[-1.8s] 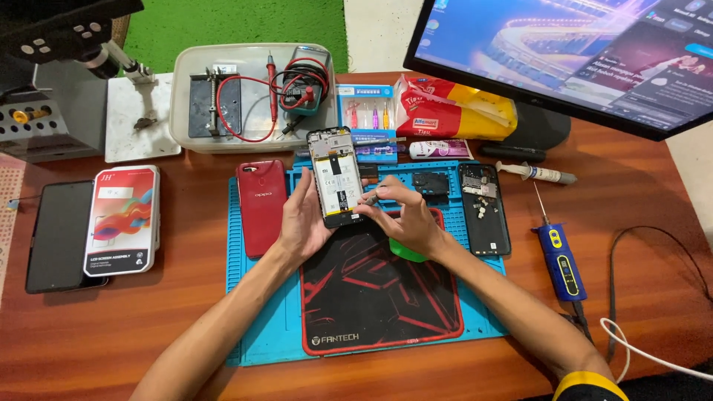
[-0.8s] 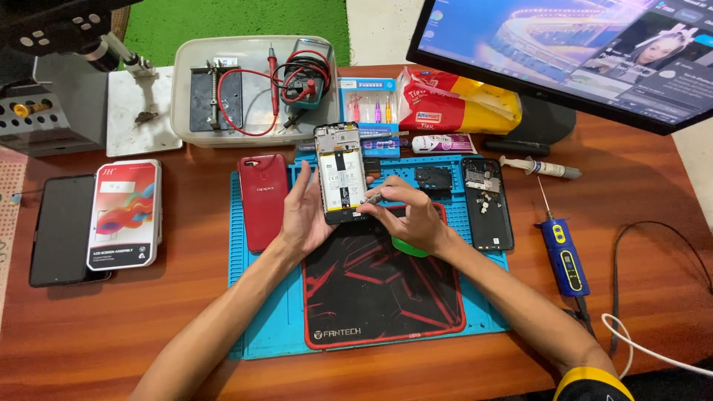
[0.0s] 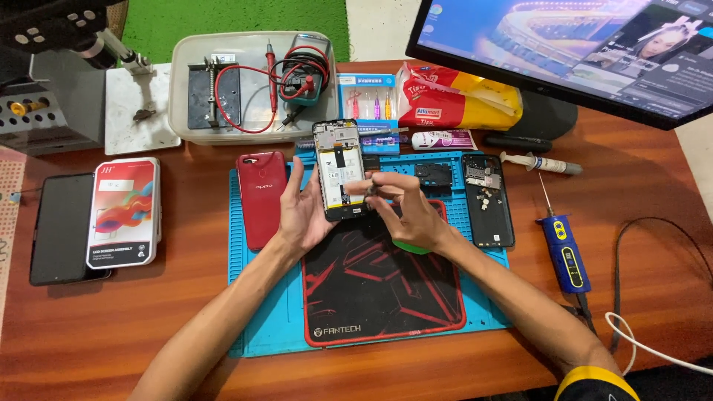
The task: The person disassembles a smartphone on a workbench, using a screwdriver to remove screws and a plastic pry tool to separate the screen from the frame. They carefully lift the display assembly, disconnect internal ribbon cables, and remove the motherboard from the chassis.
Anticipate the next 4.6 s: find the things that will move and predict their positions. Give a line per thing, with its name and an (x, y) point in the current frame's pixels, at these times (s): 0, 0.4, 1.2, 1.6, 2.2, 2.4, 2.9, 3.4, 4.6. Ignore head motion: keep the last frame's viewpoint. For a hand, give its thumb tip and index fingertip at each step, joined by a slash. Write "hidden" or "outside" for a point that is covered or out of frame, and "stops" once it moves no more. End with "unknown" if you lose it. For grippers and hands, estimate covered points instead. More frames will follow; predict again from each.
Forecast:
right hand: (359, 201)/(367, 176) (362, 204)/(381, 181) (362, 203)/(381, 177) (359, 205)/(368, 183) (367, 197)/(369, 164) (376, 191)/(382, 145) (370, 194)/(361, 180) (369, 197)/(363, 184) (365, 199)/(375, 164)

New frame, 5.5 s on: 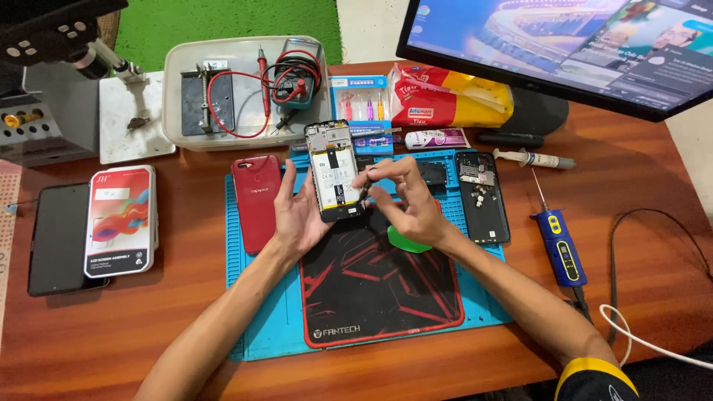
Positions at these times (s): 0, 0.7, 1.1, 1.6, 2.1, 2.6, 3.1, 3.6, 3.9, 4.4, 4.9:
black precision screwdriver: (365, 187) (375, 164) (396, 138) (403, 149) (369, 187) (370, 189) (364, 189) stops
right hand: (363, 197)/(370, 177) (371, 179)/(365, 145) (395, 147)/(388, 132) (388, 157)/(390, 141) (361, 199)/(377, 178) (362, 201)/(377, 184) (356, 204)/(365, 183) (360, 201)/(362, 174) (358, 203)/(367, 174) (357, 203)/(368, 174) (363, 199)/(366, 177)

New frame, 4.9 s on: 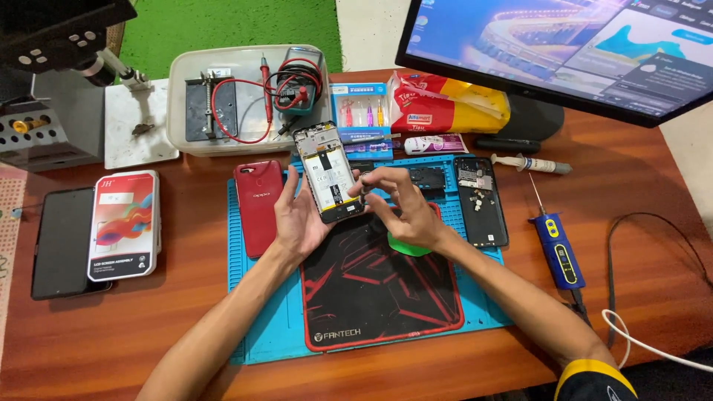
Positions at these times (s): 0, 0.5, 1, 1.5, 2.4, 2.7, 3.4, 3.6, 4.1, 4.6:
black precision screwdriver: (363, 190) (362, 193) (394, 147) (396, 143) (358, 200) (361, 199) (351, 205) (353, 207) (353, 203) (352, 198)
right hand: (364, 202)/(366, 181) (363, 203)/(360, 178) (389, 158)/(383, 143) (396, 150)/(389, 137) (354, 210)/(365, 192) (352, 210)/(367, 196) (352, 215)/(362, 206) (358, 205)/(364, 202) (360, 203)/(367, 197) (349, 213)/(357, 195)

